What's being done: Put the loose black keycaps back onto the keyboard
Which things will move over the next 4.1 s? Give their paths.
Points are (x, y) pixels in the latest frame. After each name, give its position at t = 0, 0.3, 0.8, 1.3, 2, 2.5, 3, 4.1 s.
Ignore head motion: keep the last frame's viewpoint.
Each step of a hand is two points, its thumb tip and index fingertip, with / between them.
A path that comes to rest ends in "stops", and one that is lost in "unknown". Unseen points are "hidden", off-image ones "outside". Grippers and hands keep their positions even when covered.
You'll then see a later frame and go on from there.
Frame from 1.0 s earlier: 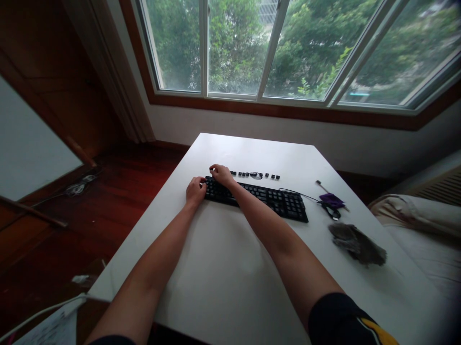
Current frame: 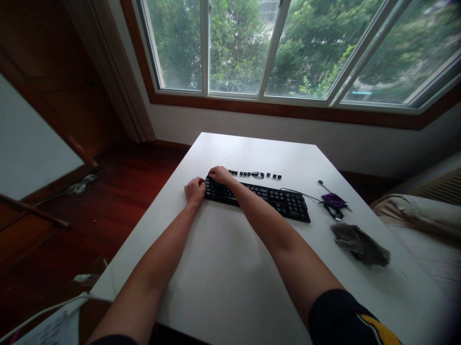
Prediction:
left hand: (203, 183)/(205, 183) (203, 183)/(205, 183) (203, 183)/(205, 183) (203, 183)/(205, 182) (206, 182)/(207, 181) (207, 183)/(208, 180) (207, 183)/(209, 180) (213, 186)/(215, 182)
right hand: (211, 175)/(209, 175) (209, 176)/(208, 176) (209, 176)/(209, 177) (208, 175)/(209, 175) (226, 170)/(225, 168) (218, 173)/(219, 169) (220, 170)/(219, 169) (218, 178)/(215, 176)

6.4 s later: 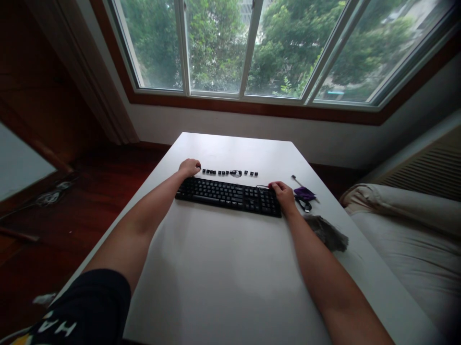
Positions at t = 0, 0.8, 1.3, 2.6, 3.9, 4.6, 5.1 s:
left hand: (199, 170)/(201, 169) (196, 176)/(199, 176) (195, 178)/(198, 177) (195, 175)/(196, 176) (199, 177)/(198, 177) (201, 175)/(202, 170) (203, 172)/(205, 170)

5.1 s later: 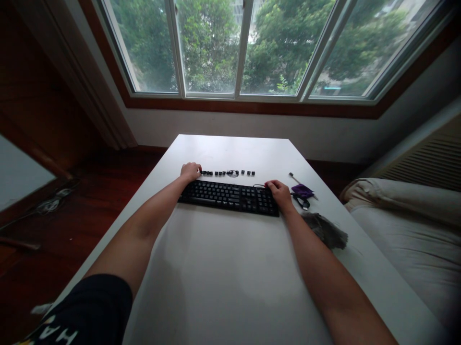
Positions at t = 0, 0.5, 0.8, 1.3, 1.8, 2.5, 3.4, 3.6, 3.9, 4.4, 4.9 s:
left hand: (200, 173)/(201, 172) (196, 178)/(198, 178) stops

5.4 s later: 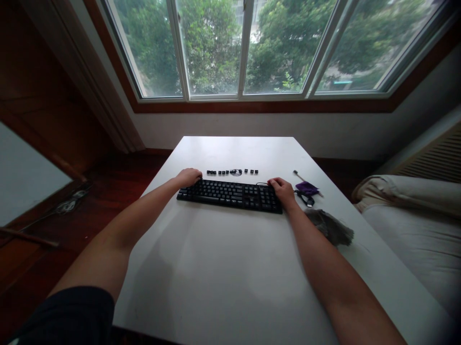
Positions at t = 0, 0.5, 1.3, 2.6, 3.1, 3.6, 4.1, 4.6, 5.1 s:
left hand: (199, 179)/(201, 179) (200, 179)/(200, 181) (204, 176)/(205, 174) (203, 181)/(205, 179) (204, 181)/(206, 180) (208, 180)/(205, 180) (207, 176)/(207, 173) (212, 173)/(211, 171) (209, 178)/(211, 178)

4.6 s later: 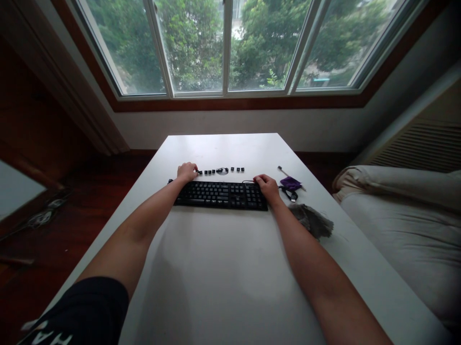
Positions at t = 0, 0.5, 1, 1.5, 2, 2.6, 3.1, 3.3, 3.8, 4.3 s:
black keycap: (197, 172) (195, 178) (195, 182) (195, 181) (196, 181) hidden hidden hidden hidden hidden
black keycap: (200, 172) (200, 172) (200, 172) (200, 172) (200, 172) (201, 172) (202, 178) (199, 180) stops
left hand: (197, 174)/(197, 171) (195, 179)/(196, 178) (194, 181)/(197, 181) (196, 181)/(198, 179) (197, 181)/(196, 180) (201, 174)/(201, 172) (200, 180)/(202, 178) (198, 182)/(200, 181) (197, 183)/(200, 182) (201, 181)/(198, 182)

